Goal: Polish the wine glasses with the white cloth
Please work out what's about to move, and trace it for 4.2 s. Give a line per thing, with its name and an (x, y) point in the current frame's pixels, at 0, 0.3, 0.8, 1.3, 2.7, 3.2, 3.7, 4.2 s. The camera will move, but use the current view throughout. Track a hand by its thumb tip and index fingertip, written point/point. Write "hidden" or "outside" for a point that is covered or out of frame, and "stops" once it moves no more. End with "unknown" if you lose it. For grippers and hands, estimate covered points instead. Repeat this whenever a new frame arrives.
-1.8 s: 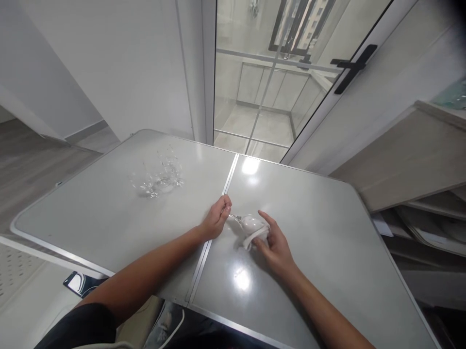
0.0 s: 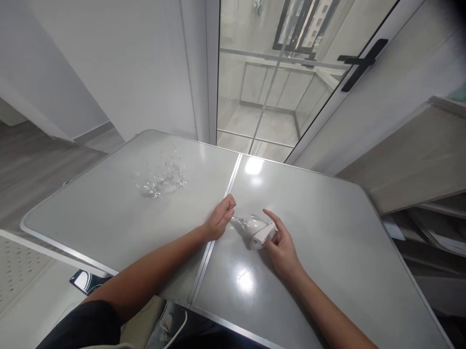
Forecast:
white cloth: (263, 236) (260, 238) (260, 238) (263, 232) (301, 215) (288, 218) (275, 229) (269, 257)
clear wine glass: (248, 225) (246, 225) (247, 224) (247, 224) (260, 211) (260, 231) (257, 217) (266, 242)
left hand: (233, 208)/(229, 214) (232, 210)/(228, 213) (234, 211)/(229, 213) (234, 212)/(229, 215) (242, 215)/(239, 218) (244, 228)/(240, 232) (242, 219)/(239, 223) (248, 237)/(243, 240)
right hand: (259, 235)/(263, 214) (257, 240)/(263, 217) (259, 238)/(262, 215) (260, 234)/(262, 214) (319, 222)/(308, 219) (305, 230)/(293, 212) (273, 235)/(287, 207) (266, 264)/(270, 229)

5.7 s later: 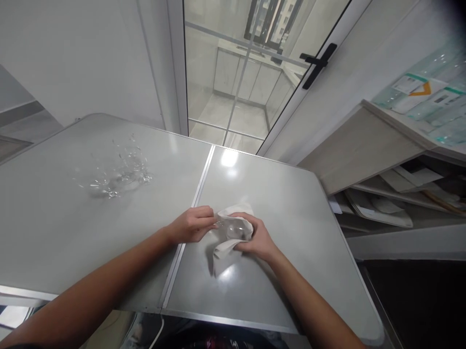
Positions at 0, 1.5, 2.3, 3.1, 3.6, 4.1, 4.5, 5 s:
white cloth: (229, 244) (231, 241) (237, 256) (244, 213) (259, 213) (222, 240) (224, 236) (271, 207)
clear wine glass: (232, 228) (239, 224) (220, 222) (220, 232) (219, 225) (214, 213) (223, 210) (287, 191)
left hand: (215, 227)/(218, 228) (227, 248)/(231, 227) (217, 235)/(224, 207) (223, 248)/(229, 230) (221, 243)/(218, 212) (218, 229)/(214, 196) (221, 232)/(216, 192) (213, 211)/(212, 199)
right hand: (233, 245)/(228, 223) (231, 236)/(229, 232) (228, 239)/(229, 243) (239, 217)/(239, 218) (248, 214)/(252, 217) (234, 242)/(212, 228) (233, 237)/(216, 222) (278, 218)/(275, 199)

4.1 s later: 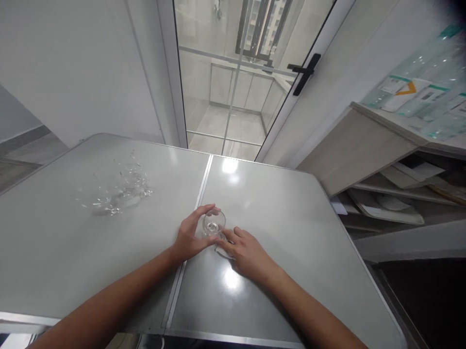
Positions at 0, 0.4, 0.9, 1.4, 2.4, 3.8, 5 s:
white cloth: (224, 250) (227, 246) (272, 212) (262, 223) (236, 246) (230, 244) (253, 245)
clear wine glass: (214, 223) (224, 219) (287, 195) stops
clear wine glass: (98, 203) (98, 203) (98, 203) (98, 203) (99, 208) (203, 219) (237, 236)
left hand: (219, 239)/(213, 206) (222, 242)/(214, 202) (213, 222)/(212, 209) (197, 232)/(202, 232) (113, 204)/(80, 199) (221, 224)/(213, 214) (225, 242)/(230, 229)
right hand: (237, 251)/(214, 239) (236, 247)/(217, 232) (281, 224)/(276, 204) (260, 224)/(262, 218) (241, 242)/(239, 225) (242, 253)/(236, 236) (255, 252)/(248, 212)

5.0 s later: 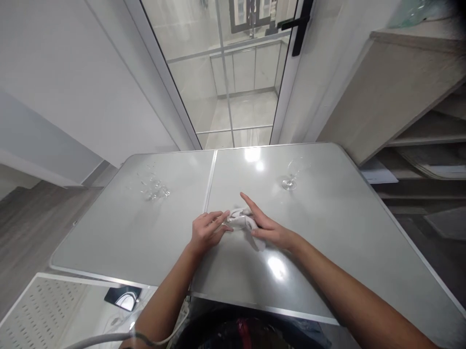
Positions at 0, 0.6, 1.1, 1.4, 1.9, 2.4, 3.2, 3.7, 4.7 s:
white cloth: (246, 225) (245, 219) (244, 226) (242, 220) (240, 215) (239, 223) (239, 225) (243, 225) (252, 203)
clear wine glass: (234, 219) (231, 214) (229, 219) (227, 221) (227, 218) (225, 218) (225, 218) (227, 216) (223, 209)
left hand: (228, 225)/(229, 214) (221, 220)/(216, 219) (209, 214)/(210, 219) (207, 208)/(209, 213) (209, 208)/(209, 215) (206, 209)/(208, 215) (208, 210)/(209, 215) (210, 210)/(210, 214) (202, 209)/(203, 211)
right hand: (247, 230)/(241, 197) (247, 211)/(247, 193) (243, 217)/(242, 197) (239, 236)/(227, 214) (238, 233)/(224, 219) (236, 227)/(229, 209) (236, 229)/(228, 210) (240, 218)/(236, 201) (259, 204)/(260, 190)

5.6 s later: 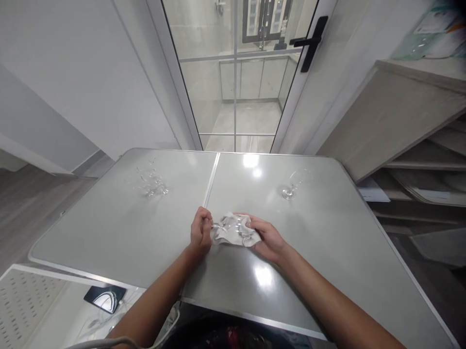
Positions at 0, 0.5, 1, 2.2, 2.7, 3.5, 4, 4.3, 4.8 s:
white cloth: (239, 232) (239, 227) (242, 239) (240, 242) (238, 241) (233, 230) (230, 240) (231, 257) (230, 247)
clear wine glass: (232, 228) (230, 228) (240, 228) (239, 212) (224, 215) (221, 216) (224, 225) stops
left hand: (208, 218)/(211, 222) (207, 217)/(210, 222) (215, 232)/(214, 233) (234, 230)/(233, 219) (217, 219)/(221, 203) (215, 222)/(224, 205) (223, 236)/(226, 212) (218, 237)/(227, 215) (220, 236)/(225, 212)
right hand: (245, 226)/(233, 216) (240, 230)/(232, 218) (238, 229)/(237, 227) (240, 218)/(235, 215) (239, 233)/(233, 217) (230, 234)/(227, 242) (225, 236)/(226, 234) (231, 236)/(230, 248) (232, 226)/(230, 237)

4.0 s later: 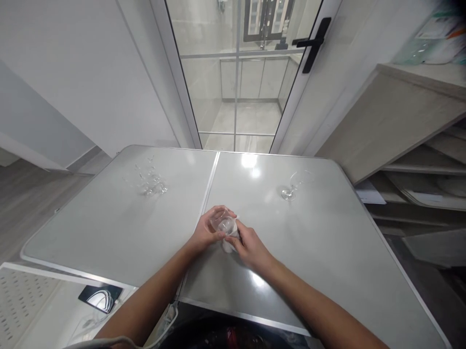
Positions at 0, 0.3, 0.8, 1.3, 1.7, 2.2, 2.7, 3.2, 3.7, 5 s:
white cloth: (231, 239) (232, 257) (231, 246) (241, 216) (244, 211) (246, 219) (235, 240) (233, 240) (261, 214) (227, 228)
clear wine glass: (224, 224) (222, 225) (222, 223) (218, 222) (220, 226) (215, 217) (217, 215) (224, 209) (271, 183) (267, 183)
left hand: (224, 235)/(227, 211) (219, 237)/(228, 214) (221, 235)/(226, 211) (223, 239)/(217, 212) (226, 247)/(218, 220) (220, 234)/(214, 207) (223, 224)/(213, 197) (227, 224)/(216, 197) (223, 215)/(217, 201) (225, 214)/(220, 218)
right hand: (225, 235)/(227, 233) (232, 235)/(230, 247) (233, 225)/(231, 236) (237, 218)/(235, 212) (241, 218)/(240, 209) (250, 213)/(246, 216) (244, 242)/(227, 232) (238, 243)/(224, 225) (270, 215)/(267, 196) (236, 222)/(231, 222)

